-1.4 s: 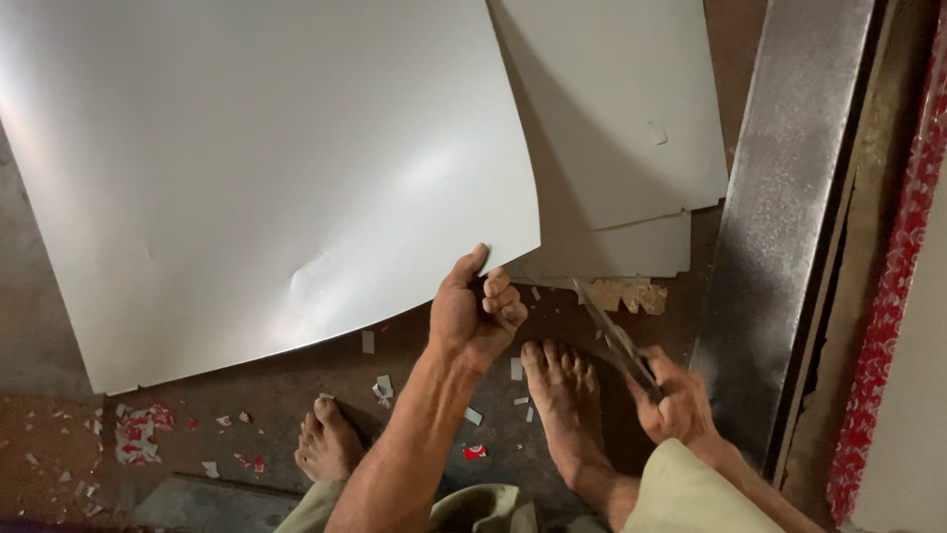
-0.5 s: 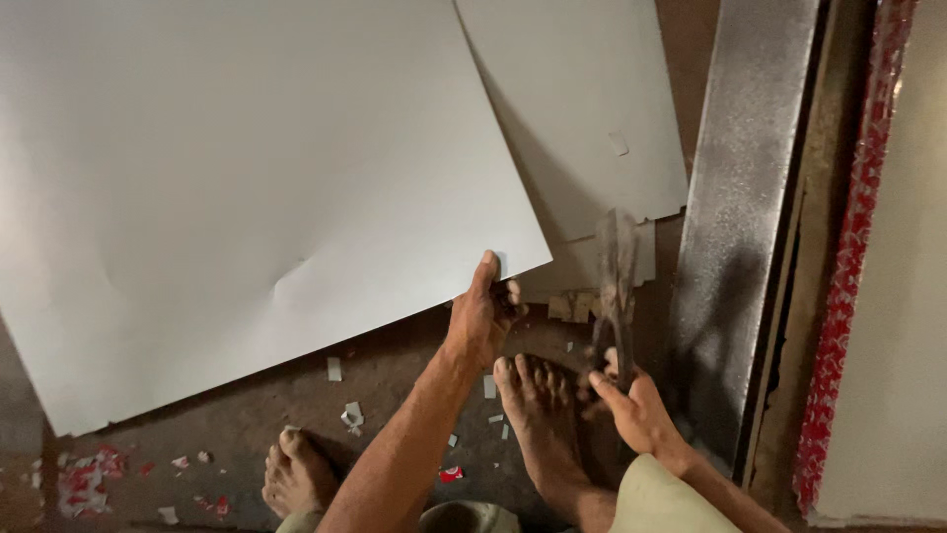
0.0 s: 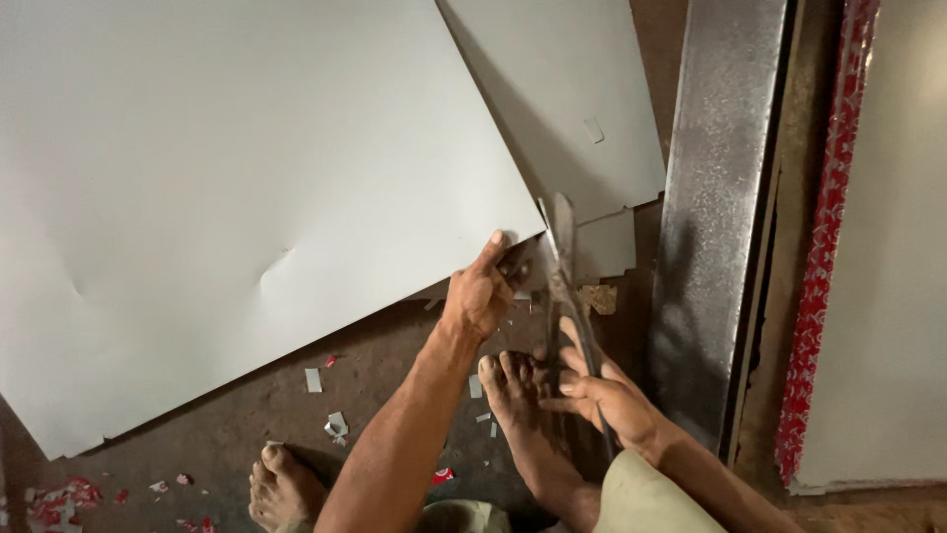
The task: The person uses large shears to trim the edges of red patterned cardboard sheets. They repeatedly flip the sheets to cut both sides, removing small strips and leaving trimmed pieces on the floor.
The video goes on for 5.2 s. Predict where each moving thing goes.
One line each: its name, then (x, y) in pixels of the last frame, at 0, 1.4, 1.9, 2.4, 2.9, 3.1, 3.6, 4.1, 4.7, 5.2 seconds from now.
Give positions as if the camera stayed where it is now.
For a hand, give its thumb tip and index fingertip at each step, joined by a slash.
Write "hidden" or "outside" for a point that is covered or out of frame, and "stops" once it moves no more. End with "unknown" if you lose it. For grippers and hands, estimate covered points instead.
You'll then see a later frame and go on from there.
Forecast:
large metal shears: (568, 308) (539, 299) (583, 367) (490, 336) (468, 344) (462, 342) (465, 340) (474, 366) (529, 334) (519, 365)
red patterned sheet with white back: (237, 178) (233, 190) (169, 214) (149, 323) (162, 346) (167, 355) (173, 355) (146, 320) (168, 188) (204, 97)
left hand: (496, 238)/(511, 253) (503, 233)/(515, 242) (430, 294)/(441, 290) (385, 359)/(392, 363) (383, 360)/(389, 361) (396, 366)/(404, 365) (418, 357)/(425, 359) (356, 370)/(373, 370) (411, 319)/(433, 323) (292, 355)/(230, 335)
right hand: (570, 381)/(567, 321) (528, 359)/(527, 316) (630, 411)/(593, 368) (570, 348)/(530, 330) (534, 354)/(501, 328) (512, 343)/(522, 332) (542, 326)/(516, 319) (530, 379)/(536, 365) (547, 323)/(549, 297) (552, 142)/(532, 111)

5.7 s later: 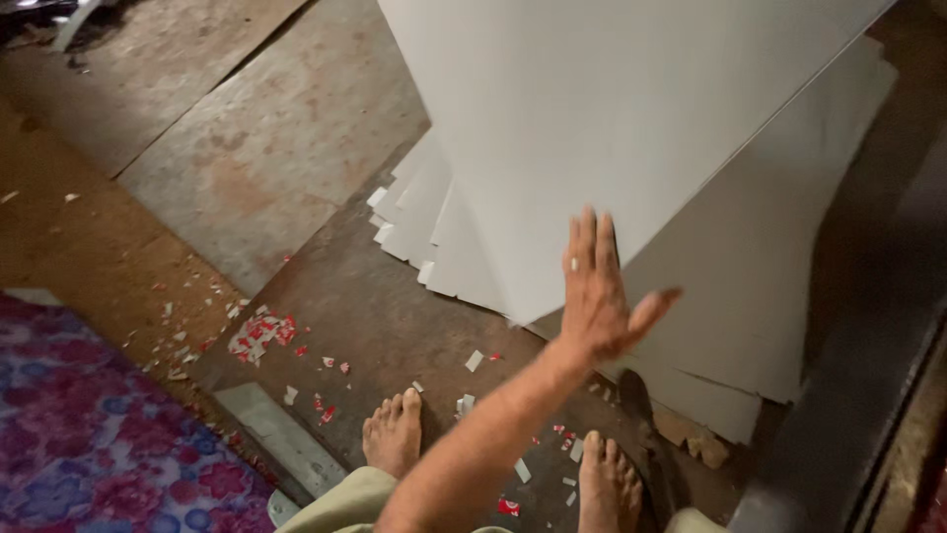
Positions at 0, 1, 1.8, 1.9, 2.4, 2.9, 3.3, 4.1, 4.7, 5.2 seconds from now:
red patterned sheet with white back: (607, 96) (495, 207) (480, 232) (476, 228) (444, 239) (434, 239) (444, 230) (437, 179) (437, 180) (470, 219)
left hand: (667, 292)/(599, 219) (479, 346)/(484, 350) (443, 349)/(442, 358) (435, 346)/(435, 358) (412, 343)/(402, 348) (403, 347)/(410, 346) (411, 343)/(406, 348) (413, 340)/(411, 345) (417, 342)/(415, 345) (526, 364)/(531, 370)
right hand: (591, 440)/(606, 443) (723, 410)/(712, 404) (662, 379)/(664, 383) (663, 381)/(664, 386) (663, 392)/(662, 385) (657, 398)/(660, 382) (662, 377)/(662, 383) (653, 388)/(657, 379) (657, 383)/(659, 379) (677, 478)/(700, 442)

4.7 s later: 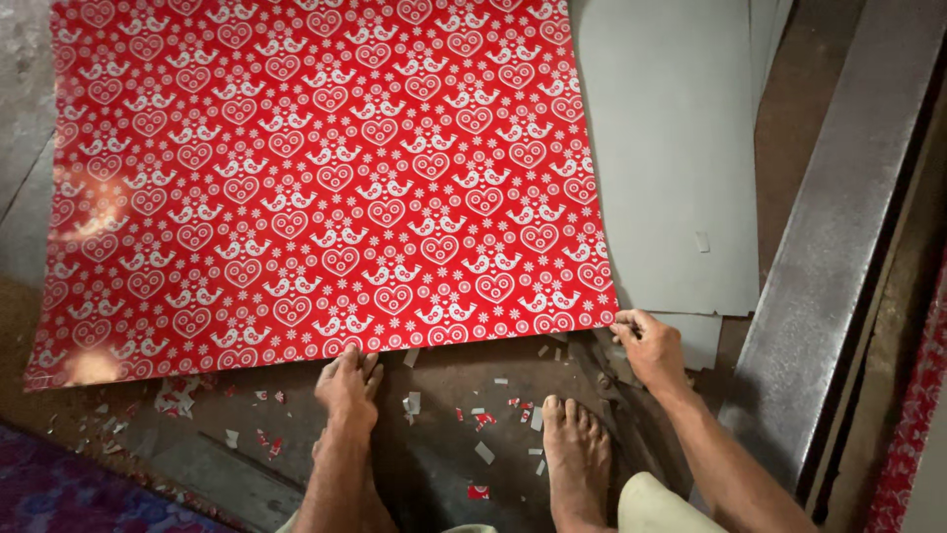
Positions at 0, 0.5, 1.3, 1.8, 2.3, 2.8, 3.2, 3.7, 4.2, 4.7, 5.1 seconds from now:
large metal shears: (621, 407) (621, 407) (621, 407) (621, 407) (621, 407) (621, 407) (621, 407) (613, 426) (627, 394) (619, 377) (614, 379)
red patterned sheet with white back: (318, 163) (372, 196) (394, 176) (394, 176) (394, 176) (394, 176) (451, 226) (446, 215) stops
small notched template piece: (676, 384) (676, 384) (583, 329) (598, 330) (592, 331) (595, 329) (596, 328) (611, 286) stops
left hand: (353, 343)/(354, 347) (472, 337)/(481, 341) (569, 334)/(546, 307) (585, 333)/(578, 318) (571, 347)/(572, 318) (567, 348)/(572, 324) (559, 343)/(565, 330) (572, 308)/(582, 293) stops
right hand: (614, 322)/(616, 316) (651, 414)/(668, 372) (611, 337)/(596, 325) (625, 326)/(633, 310) (612, 355)/(621, 342) (617, 347)/(623, 338) (626, 369)/(641, 351) (641, 497)/(658, 484) (647, 479)/(635, 444) (622, 433)/(615, 435) (615, 440)/(608, 444)

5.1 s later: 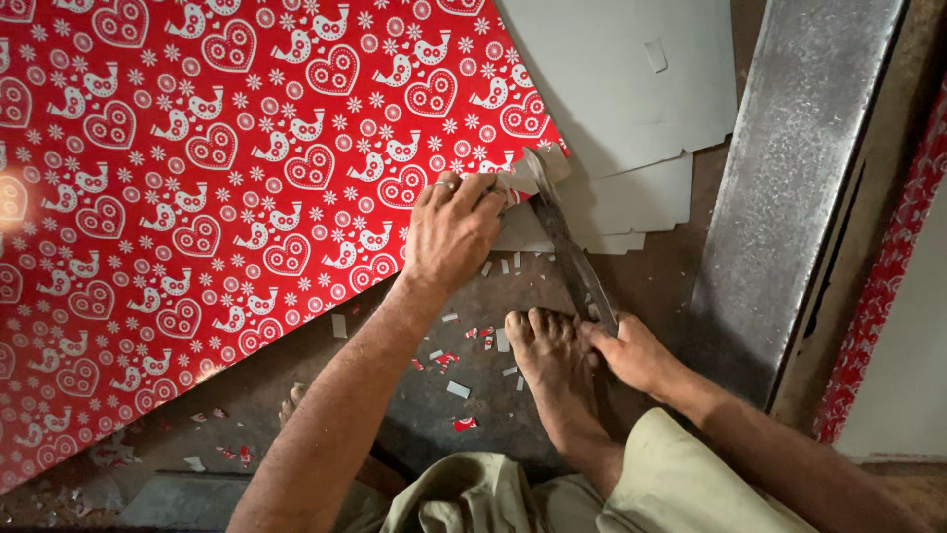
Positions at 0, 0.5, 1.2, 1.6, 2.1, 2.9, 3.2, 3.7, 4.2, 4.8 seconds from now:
large metal shears: (574, 259) (587, 251) (588, 252) (587, 253) (551, 266) (538, 265) (539, 268) (539, 266) (532, 265) (569, 264)
red patterned sheet with white back: (237, 155) (253, 154) (255, 159) (256, 161) (241, 157) (222, 167) (228, 163) (232, 164) (230, 172) (239, 156)
small notched template piece: (528, 173) (525, 176) (524, 176) (524, 177) (527, 174) (525, 176) (524, 178) (392, 170) stops
left hand: (491, 215)/(498, 195) (499, 216)/(491, 194) (501, 214)/(491, 192) (496, 225)/(490, 198) (496, 218)/(489, 199) (491, 219)/(486, 198) (493, 219)/(483, 190) (504, 248)/(505, 274) (482, 217)/(499, 226) (478, 225)/(492, 227)
right hand: (586, 331)/(580, 334) (622, 330)/(609, 286) (620, 331)/(605, 292) (619, 337)/(601, 296) (583, 356)/(570, 303) (567, 338)/(562, 305) (572, 354)/(561, 312) (574, 346)/(559, 286) (565, 344)/(555, 283) (587, 343)/(576, 286)

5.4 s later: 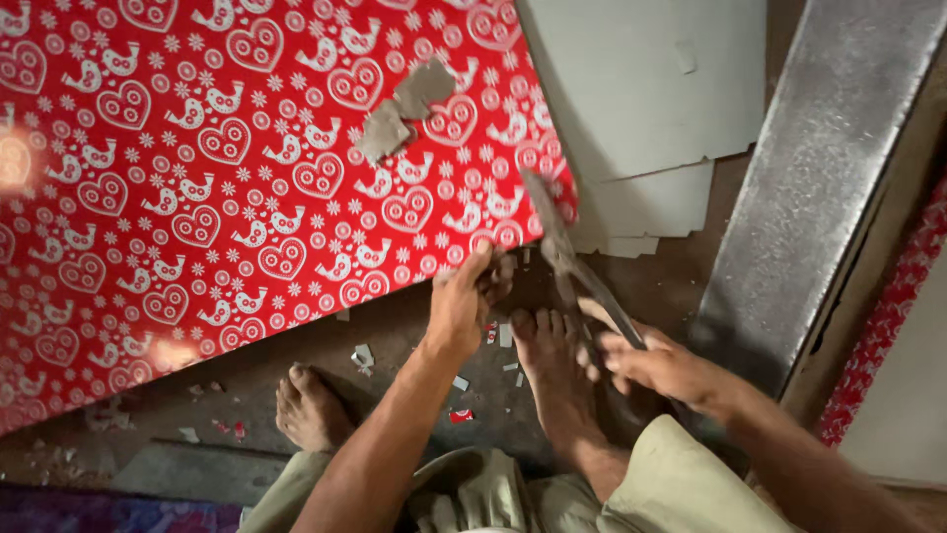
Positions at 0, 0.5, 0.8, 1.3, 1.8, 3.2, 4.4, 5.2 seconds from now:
large metal shears: (584, 281) (606, 258) (607, 257) (611, 277) (580, 358) (536, 343) (593, 301) (593, 301)
red patterned sheet with white back: (259, 148) (256, 196) (264, 209) (276, 193) (230, 106) (179, 197) (188, 184) (203, 170)
left hand: (482, 246)/(497, 253) (483, 294)/(498, 300) (511, 283)/(531, 283) (504, 286)/(510, 295) (475, 281)/(504, 311) (472, 286)/(474, 273) (360, 197)/(343, 164) (251, 374)/(203, 329)
right hand: (610, 364)/(584, 307) (662, 277)/(657, 256) (671, 259)/(652, 229) (676, 281)/(666, 272) (600, 391)/(604, 382) (549, 408)/(564, 389) (527, 290)/(538, 280) (491, 311)/(479, 314)

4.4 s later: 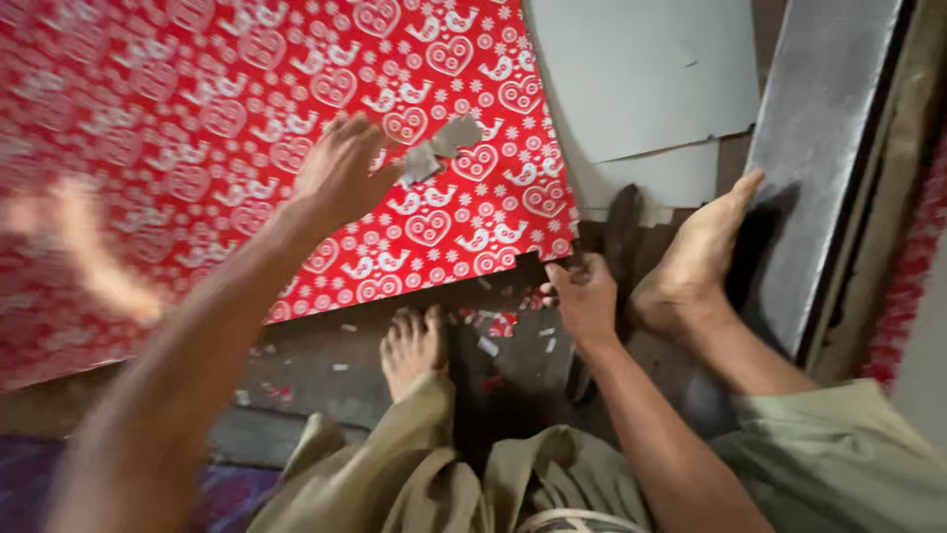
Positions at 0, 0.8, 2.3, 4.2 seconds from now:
red patterned sheet with white back: (274, 148) (280, 150) outside (451, 69)
left hand: (407, 169)/(395, 142) (300, 330)/(264, 285) (210, 71)/(174, 23) unknown
right hand: (550, 264)/(560, 258) (516, 287)/(506, 293) (655, 183)/(620, 172) (575, 167)/(587, 160)

